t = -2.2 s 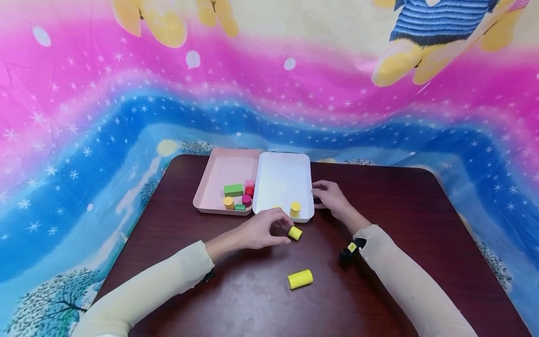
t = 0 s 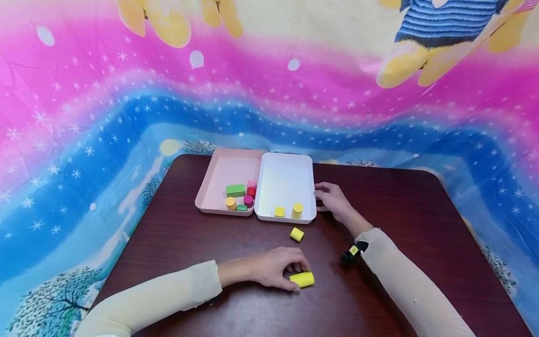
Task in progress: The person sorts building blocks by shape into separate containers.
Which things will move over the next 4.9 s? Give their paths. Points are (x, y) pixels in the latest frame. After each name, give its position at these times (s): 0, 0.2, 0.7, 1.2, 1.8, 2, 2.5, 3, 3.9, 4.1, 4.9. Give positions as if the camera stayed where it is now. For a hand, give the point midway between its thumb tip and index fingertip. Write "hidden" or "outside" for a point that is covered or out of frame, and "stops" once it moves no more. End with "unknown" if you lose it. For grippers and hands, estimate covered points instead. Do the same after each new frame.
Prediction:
long yellow rounded block: (302, 280) (301, 278) (301, 276) (300, 270) (297, 249) (295, 241) (289, 224) (284, 201) (281, 188) stops
left hand: (307, 282) (306, 279) (305, 277) (305, 270) (302, 250) (299, 243) (294, 225) (288, 202) (284, 188) stops

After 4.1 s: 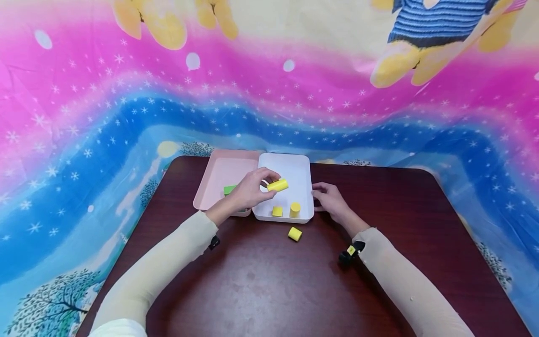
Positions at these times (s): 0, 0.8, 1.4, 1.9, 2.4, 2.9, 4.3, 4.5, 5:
long yellow rounded block: (277, 186) (276, 190) (277, 192) (278, 196) (277, 201) stops
left hand: (281, 186) (279, 190) (280, 193) (281, 195) (281, 194) (284, 200) (292, 217) (294, 221) (295, 225)

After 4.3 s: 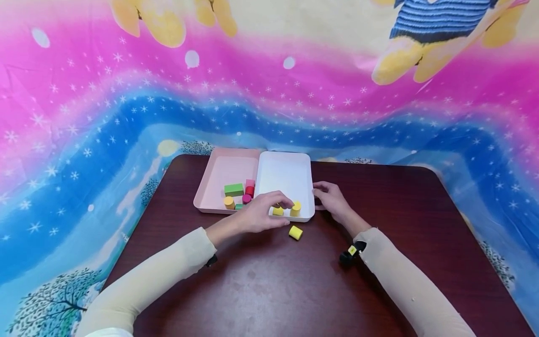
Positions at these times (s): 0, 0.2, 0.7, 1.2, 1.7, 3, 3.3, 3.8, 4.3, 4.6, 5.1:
short yellow rounded block: (296, 233) (296, 233) (296, 233) (296, 233) (296, 232) (302, 243) (301, 243) (298, 245) (295, 245) (292, 244) (288, 232)
left hand: (293, 216) (294, 219) (296, 224) (298, 232) (299, 233) (307, 244) (306, 245) (303, 248) (300, 248) (297, 246) (292, 235)

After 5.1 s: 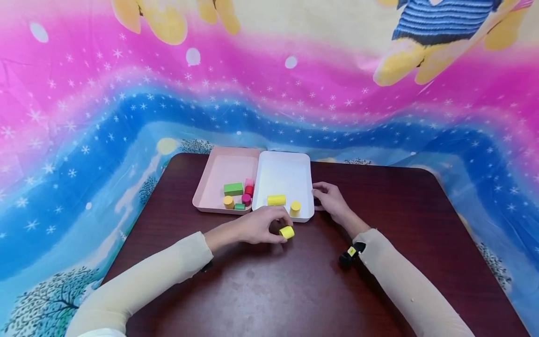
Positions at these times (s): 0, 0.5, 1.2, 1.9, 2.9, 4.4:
short yellow rounded block: (287, 232) (283, 220) (280, 200) (284, 197) (287, 200) (286, 204)
left hand: (291, 235) (287, 223) (284, 203) (288, 200) (291, 202) (286, 193)

